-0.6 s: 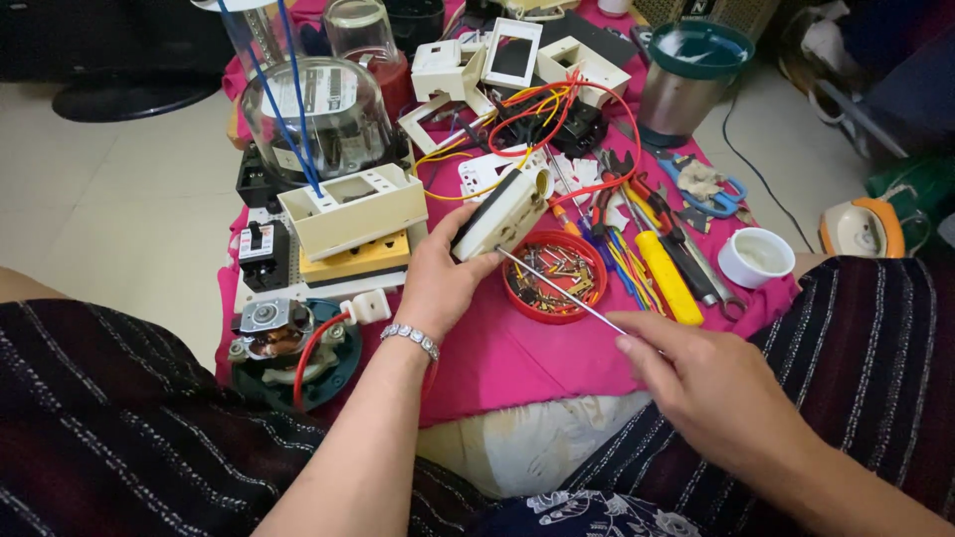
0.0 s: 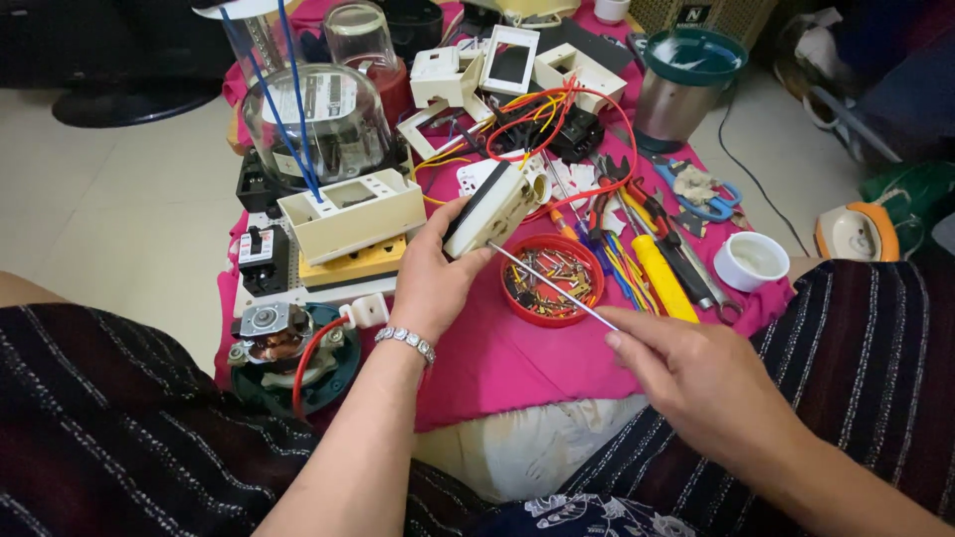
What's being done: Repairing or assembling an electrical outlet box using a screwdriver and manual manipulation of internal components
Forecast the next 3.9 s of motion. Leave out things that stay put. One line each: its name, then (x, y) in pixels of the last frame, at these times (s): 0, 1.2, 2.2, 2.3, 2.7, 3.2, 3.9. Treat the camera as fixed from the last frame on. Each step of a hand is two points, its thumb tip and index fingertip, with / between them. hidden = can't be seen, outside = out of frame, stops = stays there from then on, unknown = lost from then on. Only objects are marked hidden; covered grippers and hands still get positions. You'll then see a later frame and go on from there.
cream multi-socket outlet box with black back: (488, 210) (451, 193) (515, 206) (514, 208) (507, 197) (504, 198) (490, 200)
long screwdriver with dark red handle: (597, 316) (667, 305) hidden hidden hidden hidden hidden
left hand: (482, 258)/(465, 201) (457, 219)/(432, 196) (527, 231)/(505, 196) (527, 232)/(507, 198) (523, 223)/(492, 185) (472, 188)/(483, 167) (448, 186)/(472, 177)
right hand: (621, 350)/(604, 321) (673, 289)/(628, 301) (518, 149)/(527, 141) (519, 152)/(530, 146) (494, 185)/(526, 157) (479, 194)/(517, 156) (492, 180)/(514, 145)

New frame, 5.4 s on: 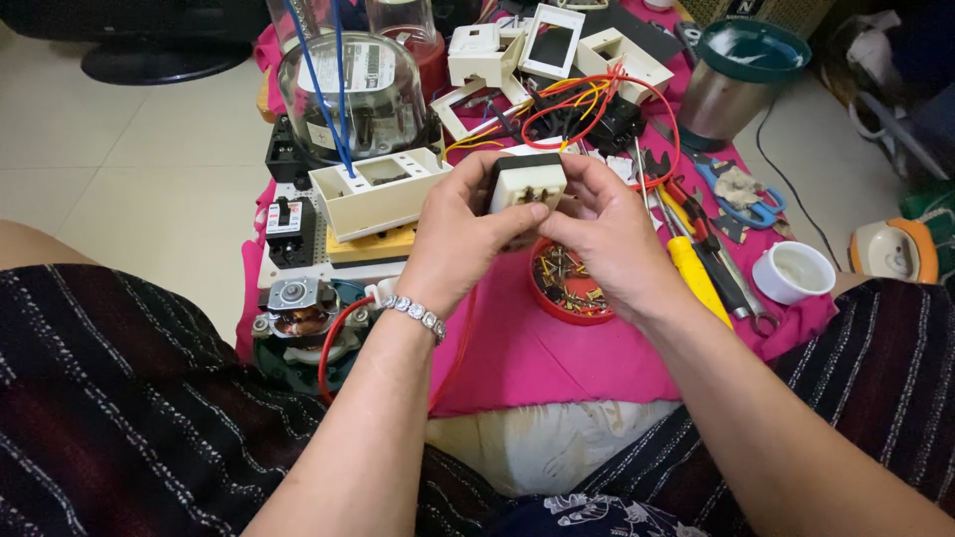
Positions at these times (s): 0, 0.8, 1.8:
left hand: (547, 214)/(522, 164) (546, 185)/(516, 164) (548, 194)/(528, 168)

